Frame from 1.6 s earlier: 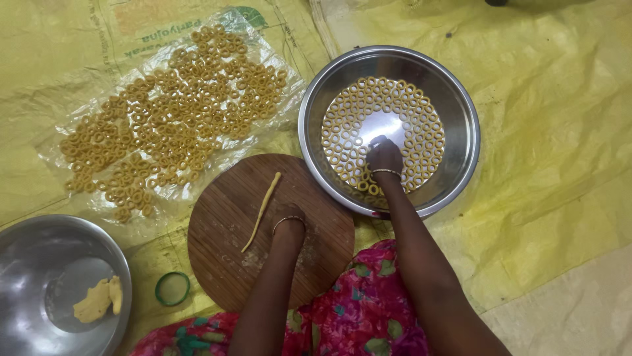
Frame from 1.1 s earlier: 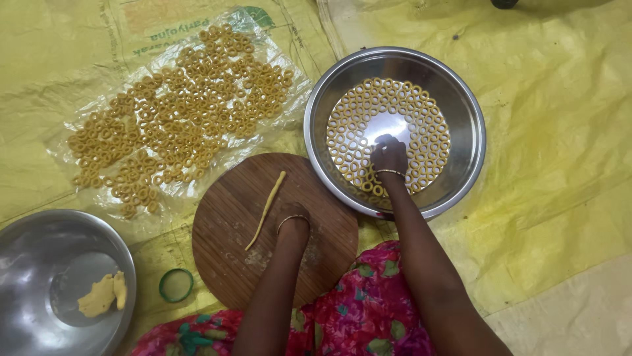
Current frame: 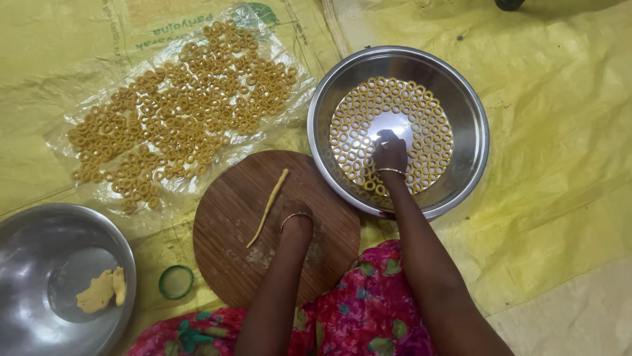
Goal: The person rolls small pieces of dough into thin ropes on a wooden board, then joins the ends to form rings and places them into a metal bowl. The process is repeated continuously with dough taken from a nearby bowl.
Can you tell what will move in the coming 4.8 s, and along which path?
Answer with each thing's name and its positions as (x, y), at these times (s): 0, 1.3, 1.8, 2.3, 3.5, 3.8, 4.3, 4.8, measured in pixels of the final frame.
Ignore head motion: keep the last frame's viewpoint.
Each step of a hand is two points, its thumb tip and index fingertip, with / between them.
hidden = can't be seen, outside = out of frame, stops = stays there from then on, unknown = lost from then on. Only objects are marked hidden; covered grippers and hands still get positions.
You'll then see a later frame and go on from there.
thin yellow dough rope: (269, 207) (269, 207) (257, 216) (245, 214) (247, 215) (248, 208) (248, 203) (249, 203)
left hand: (303, 224)/(299, 220) (207, 251)/(203, 246) (237, 251)/(228, 243) (219, 243)/(215, 239) (191, 241)/(188, 233) (191, 243)/(188, 235) (195, 239)/(192, 233) (197, 239)/(193, 233)
right hand: (378, 141)/(379, 136) (300, 225)/(292, 217) (274, 191)/(265, 184) (273, 204)/(268, 201) (238, 240)/(238, 210) (240, 228)/(241, 198) (237, 218)/(239, 187) (242, 220)/(245, 190)

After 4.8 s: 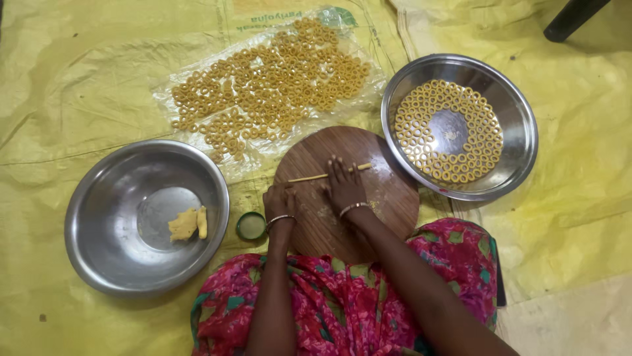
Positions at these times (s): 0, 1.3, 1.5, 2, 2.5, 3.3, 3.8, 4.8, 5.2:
thin yellow dough rope: (329, 175) (334, 171) (336, 181) (335, 176) (341, 183) (340, 171) (339, 182) (341, 177) (343, 186)
right hand: (323, 187)/(330, 162) (333, 176)/(339, 152) (339, 198)/(344, 173) (337, 191)/(341, 166) (345, 205)/(351, 179) (345, 175)/(351, 152) (359, 197)/(360, 177) (325, 193)/(328, 167) (327, 206)/(330, 181)

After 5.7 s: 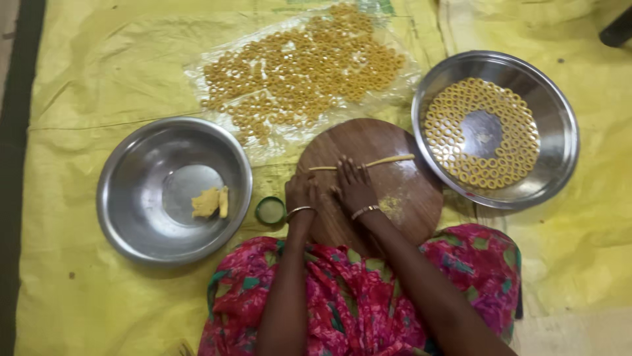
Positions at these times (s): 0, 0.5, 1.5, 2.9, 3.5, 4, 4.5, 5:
thin yellow dough rope: (362, 165) (355, 173) (365, 170) (387, 165) (383, 165) (384, 164) (397, 170) (400, 167)
left hand: (314, 182)/(312, 174) (293, 175)/(290, 174) (358, 184)/(362, 183) (357, 172)/(354, 172) (359, 175)/(358, 175) (361, 177)/(357, 176) (363, 181)/(360, 178) (370, 180)/(368, 173)
right hand: (333, 188)/(340, 163) (313, 177)/(313, 173) (384, 199)/(382, 194) (372, 178)/(370, 175) (372, 179)/(370, 175) (372, 179)/(373, 175) (375, 180)/(372, 169) (369, 183)/(372, 178)

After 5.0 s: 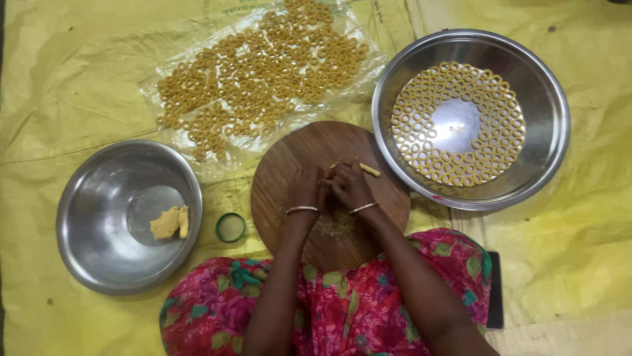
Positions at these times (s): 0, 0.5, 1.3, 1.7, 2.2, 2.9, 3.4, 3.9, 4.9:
thin yellow dough rope: (359, 165) (351, 161) (348, 164) (341, 170) (341, 174) (343, 172) (329, 190) (329, 191) (341, 174)
left hand: (325, 182)/(322, 175) (312, 182)/(311, 174) (327, 173)/(325, 169) (325, 173)/(325, 172) (324, 176)/(322, 164) (326, 172)/(318, 160) (327, 171)/(321, 162) (328, 171)/(322, 164) (332, 170)/(325, 160)
right hand: (329, 184)/(331, 178) (329, 182)/(333, 174) (335, 175)/(334, 171) (336, 173)/(334, 167) (337, 171)/(335, 167) (338, 168)/(336, 164) (340, 167)/(339, 163) stops

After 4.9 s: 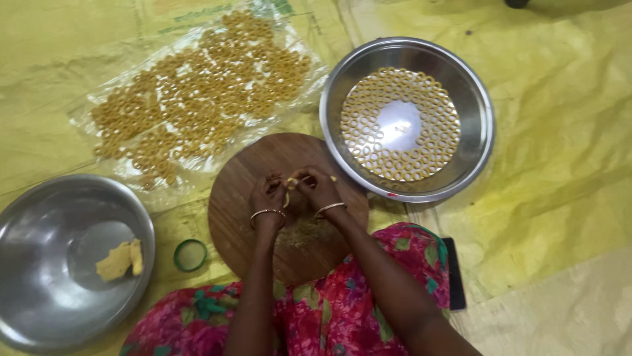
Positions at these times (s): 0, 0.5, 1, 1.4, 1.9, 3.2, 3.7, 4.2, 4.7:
thin yellow dough rope: (296, 185) (297, 172) (297, 172) (297, 172) (297, 172) (299, 169) (299, 170) (304, 173) (310, 172)
left hand: (287, 182)/(279, 173) (332, 176)/(321, 163) (368, 170)/(337, 152) (359, 168)/(341, 152) (359, 168)/(344, 153) (285, 192)/(288, 192) (285, 186)/(289, 187) (285, 187)/(284, 186) (290, 190)/(291, 188)
right hand: (295, 183)/(296, 177) (388, 134)/(391, 129) (398, 129)/(399, 127) (394, 133)/(393, 133) (397, 132)/(396, 134) (291, 203)/(292, 194) (295, 203)/(293, 197) (295, 192)/(295, 186) (298, 192)/(297, 186)

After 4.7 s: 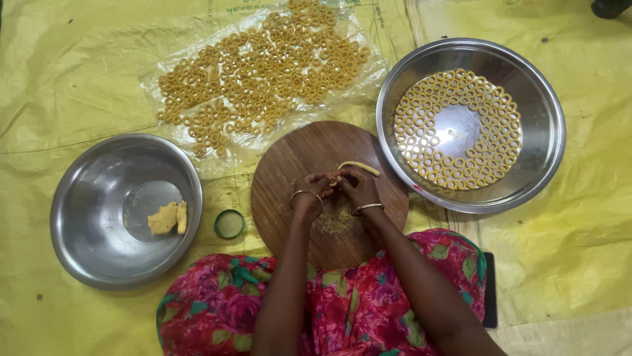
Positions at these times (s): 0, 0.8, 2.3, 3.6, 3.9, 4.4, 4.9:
left hand: (330, 177)/(331, 176) (329, 176)/(324, 171) (326, 169)/(324, 162) (326, 168)/(323, 162) (327, 168)/(323, 161) (325, 165)/(324, 163) (331, 166)/(331, 166)
right hand: (338, 180)/(337, 174) (334, 179)/(331, 174) (340, 168)/(335, 165) (341, 167)/(338, 162) stops

